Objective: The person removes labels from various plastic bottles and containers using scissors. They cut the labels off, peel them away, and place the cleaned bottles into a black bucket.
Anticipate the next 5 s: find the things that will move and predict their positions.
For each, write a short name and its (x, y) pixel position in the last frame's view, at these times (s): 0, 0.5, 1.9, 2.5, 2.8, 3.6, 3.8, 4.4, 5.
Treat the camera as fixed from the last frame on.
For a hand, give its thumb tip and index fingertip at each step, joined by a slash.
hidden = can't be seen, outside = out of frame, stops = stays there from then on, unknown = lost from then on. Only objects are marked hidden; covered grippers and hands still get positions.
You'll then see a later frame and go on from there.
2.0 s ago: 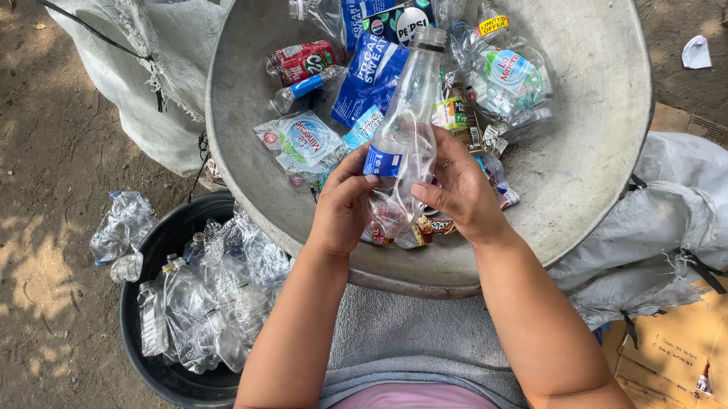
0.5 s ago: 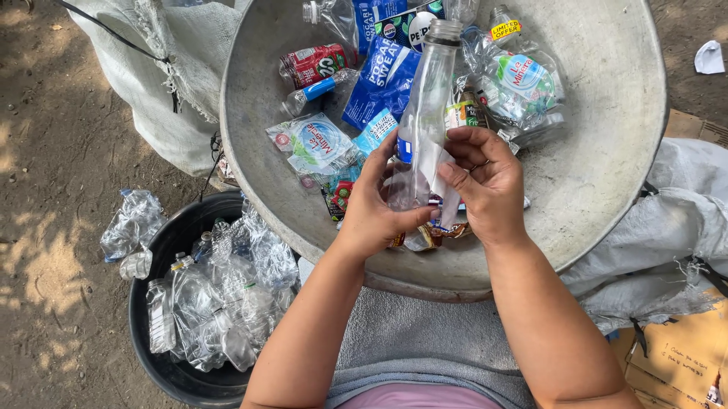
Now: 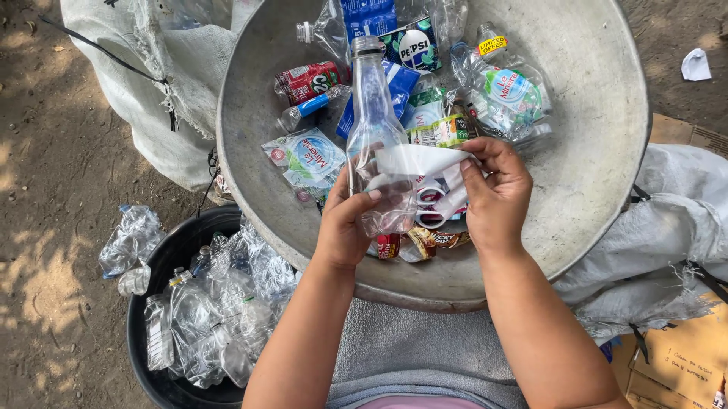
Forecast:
clear long-necked soda bottle: (379, 142) (400, 136) (392, 155) (354, 138) (317, 141) (381, 132) (407, 114) (424, 112) (450, 106)
blue Pepsi label with white backing: (423, 161) hidden (427, 189) (446, 186) (510, 166) (521, 160) stops
left hand: (377, 199)/(369, 152) (391, 199)/(373, 153) (412, 220)/(402, 182) (377, 190)/(371, 152) (344, 172)/(336, 146) (383, 179)/(349, 143) (407, 202)/(379, 150) (376, 176)/(362, 151) (347, 246)/(320, 198)
right hand: (460, 161)/(467, 149) (451, 157)/(448, 136) (412, 193)/(424, 189) (454, 155)/(469, 160) (591, 137)/(564, 130) (389, 220)/(394, 164) (413, 195)/(421, 152) (419, 196)/(431, 146) (401, 243)/(411, 154)

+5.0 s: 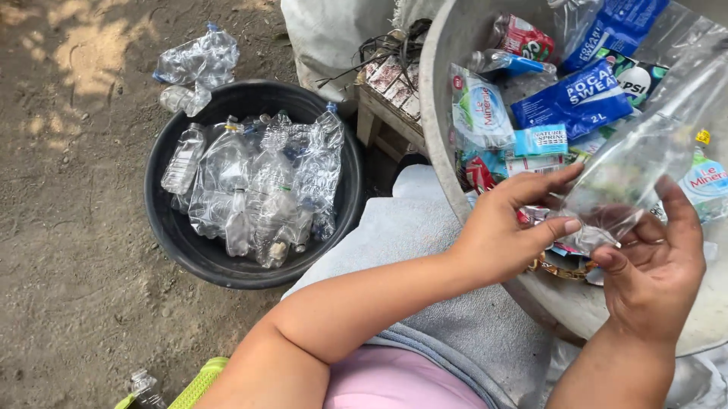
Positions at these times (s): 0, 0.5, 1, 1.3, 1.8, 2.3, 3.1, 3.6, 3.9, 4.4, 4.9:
clear long-necked soda bottle: (643, 153) (371, 187) (236, 222) stops
blue Pepsi label with white backing: (637, 239) (637, 239) (637, 239) (637, 239) (637, 239) (637, 239) (637, 239) (637, 239) (637, 239) (652, 238) (675, 237)
white-handled scissors: (552, 231) (552, 231) hidden hidden hidden (543, 210) (602, 188) (624, 204) (663, 199) outside outside
crumpled clear Wef water bottle: (512, 64) (512, 64) (512, 64) (512, 64) (512, 64) (512, 64) (512, 64) (546, 55) (563, 18) (661, 54) (614, 131)
blue Wef label: (518, 64) (518, 64) (518, 64) (518, 64) (518, 64) (518, 64) (518, 64) (554, 53) (569, 14) (684, 38) (620, 126)
left hand: (571, 228)/(579, 167) (295, 256)/(291, 207) (248, 228)/(213, 186) (349, 221)/(331, 164) (559, 222)/(580, 202) (556, 224)/(553, 207) (589, 163)/(592, 156) (557, 49)/(560, 42) (590, 17)/(568, 26) (647, 72)/outside (593, 145)/(589, 120)
right hand: (598, 256)/(668, 184) (319, 279)/(360, 189) (298, 277)/(307, 202) (394, 297)/(392, 220) (592, 207)/(591, 191) (576, 229)/(573, 225) (613, 222)/(620, 207) (617, 231)/(630, 178) (634, 246)/(669, 169) (727, 204)/outside outside

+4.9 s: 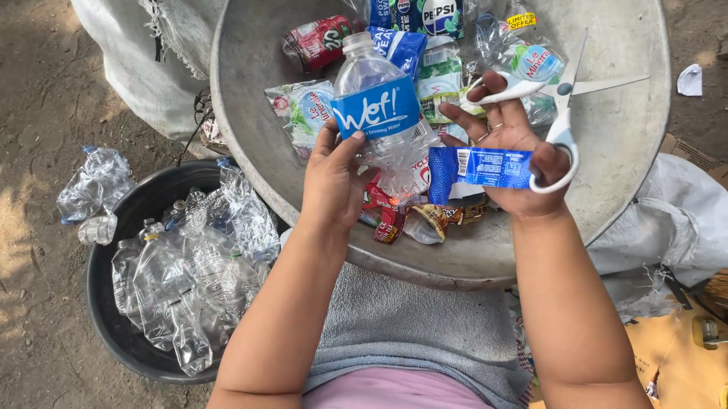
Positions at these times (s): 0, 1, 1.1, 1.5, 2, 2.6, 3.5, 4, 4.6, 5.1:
blue Pepsi label with white backing: (480, 170) (486, 120) (349, 108) stops
white-handled scissors: (557, 102) (608, 96) (636, 89) (449, 185) (420, 207) (431, 197) (433, 193) stops
crumpled clear Wef water bottle: (381, 114) (439, 165) (413, 141) (396, 110) (392, 114) (411, 114) (418, 113) stops
blue Wef label: (377, 110) (442, 158) (416, 135) (397, 107) (394, 112) (413, 115) (419, 115) stops
left hand: (357, 140)/(347, 120) (407, 158)/(421, 139) (387, 143)/(385, 127) (375, 124)/(369, 112) (375, 132)/(365, 113) (398, 146)/(384, 117) (407, 155)/(390, 117) stops
right hand: (532, 156)/(483, 75) (651, 157)/(530, 70) (679, 133)/(560, 59) (445, 212)/(416, 213) (407, 224)/(412, 243) (414, 218)/(414, 233) (407, 220)/(419, 232) (409, 218)/(421, 233) stops

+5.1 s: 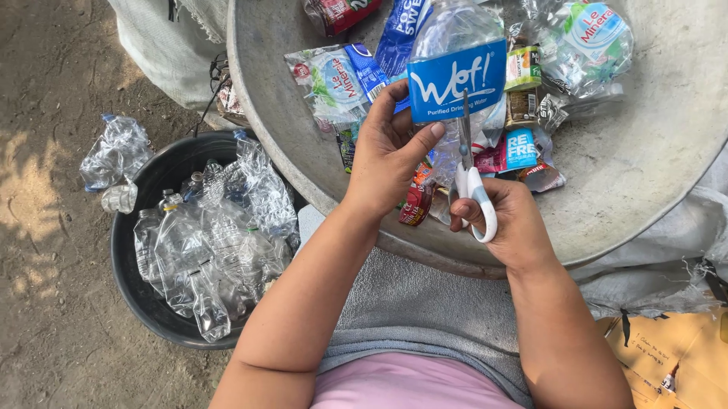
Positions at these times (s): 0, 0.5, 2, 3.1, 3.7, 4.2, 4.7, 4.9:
white-handled scissors: (470, 170) (474, 169) (491, 169) (495, 167) (503, 166) stops
crumpled clear Wef water bottle: (456, 80) (462, 82) (480, 105) (482, 107) (491, 107) stops
blue Wef label: (457, 81) (462, 83) (480, 101) (484, 104) (493, 107) stops
left hand: (441, 127)/(421, 81) (441, 134)/(423, 85) (459, 147)/(445, 90) (461, 155)/(450, 95) (463, 158)/(457, 101) stops
right hand: (442, 196)/(452, 213) (456, 210)/(458, 210) (459, 215)/(466, 213) (467, 213)/(469, 211) (469, 209)/(472, 208) (468, 204)/(471, 199) stops

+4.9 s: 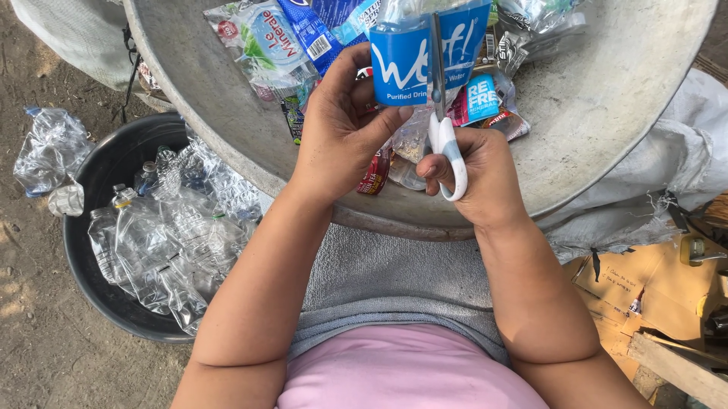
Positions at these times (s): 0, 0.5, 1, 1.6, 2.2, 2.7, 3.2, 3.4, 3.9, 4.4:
white-handled scissors: (440, 114) (463, 113) (457, 133) stops
crumpled clear Wef water bottle: (427, 51) (288, 30) (339, 35) (413, 51) (413, 68) (415, 76) (424, 85) (422, 77) (422, 79) (426, 85)
blue Wef label: (428, 53) (265, 22) (328, 26) (398, 67) (412, 69) (414, 77) (463, 78) (466, 84) (465, 86) (469, 90)
left hand: (408, 114)/(387, 51) (275, 70)/(232, 42) (322, 73)/(293, 39) (391, 98)/(377, 62) (364, 79)/(360, 60) (364, 83)/(362, 66) (389, 81)/(390, 69) (439, 130)/(398, 49) (429, 132)/(400, 44) (429, 135)/(405, 50)
right hand: (421, 166)/(425, 160) (445, 154)/(489, 106) (454, 131)/(458, 109) (393, 103)/(474, 35) (468, 77)/(509, 47) (463, 81)/(501, 50) (448, 93)/(462, 73) (427, 96)/(439, 80) (427, 99)/(440, 91) (446, 101)/(452, 91)

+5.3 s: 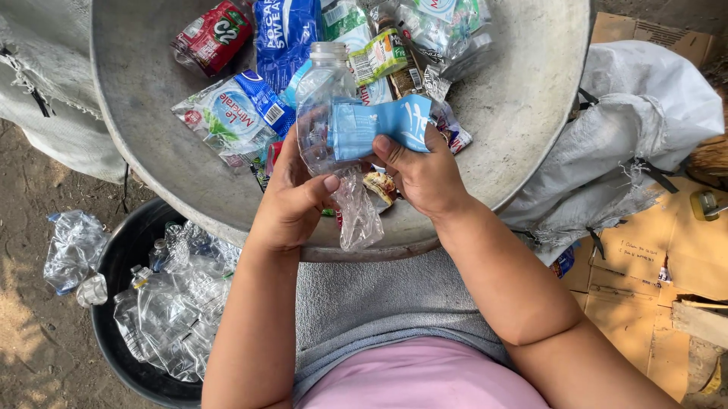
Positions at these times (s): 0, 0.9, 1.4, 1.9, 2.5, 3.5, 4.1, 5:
crumpled clear Wef water bottle: (336, 136) (288, 130) (288, 128) (293, 115) (306, 116) (343, 109) (185, 252) (93, 336)
blue Wef label: (381, 126) (423, 82) (404, 79) (399, 88) stops
left hand: (338, 178)/(318, 107) (276, 165)/(280, 129) (288, 173)/(291, 107) (306, 154)/(282, 106) (330, 151)/(321, 134) (322, 150)/(305, 103) (193, 331)/(141, 276) (205, 373)/(186, 319)
right hand: (379, 137)/(379, 131) (447, 91)/(426, 92) (430, 111)/(456, 69) (346, 198)/(335, 165) (326, 198)/(349, 195) (378, 122)/(380, 118) (244, 288)/(246, 244) (244, 380)/(225, 344)

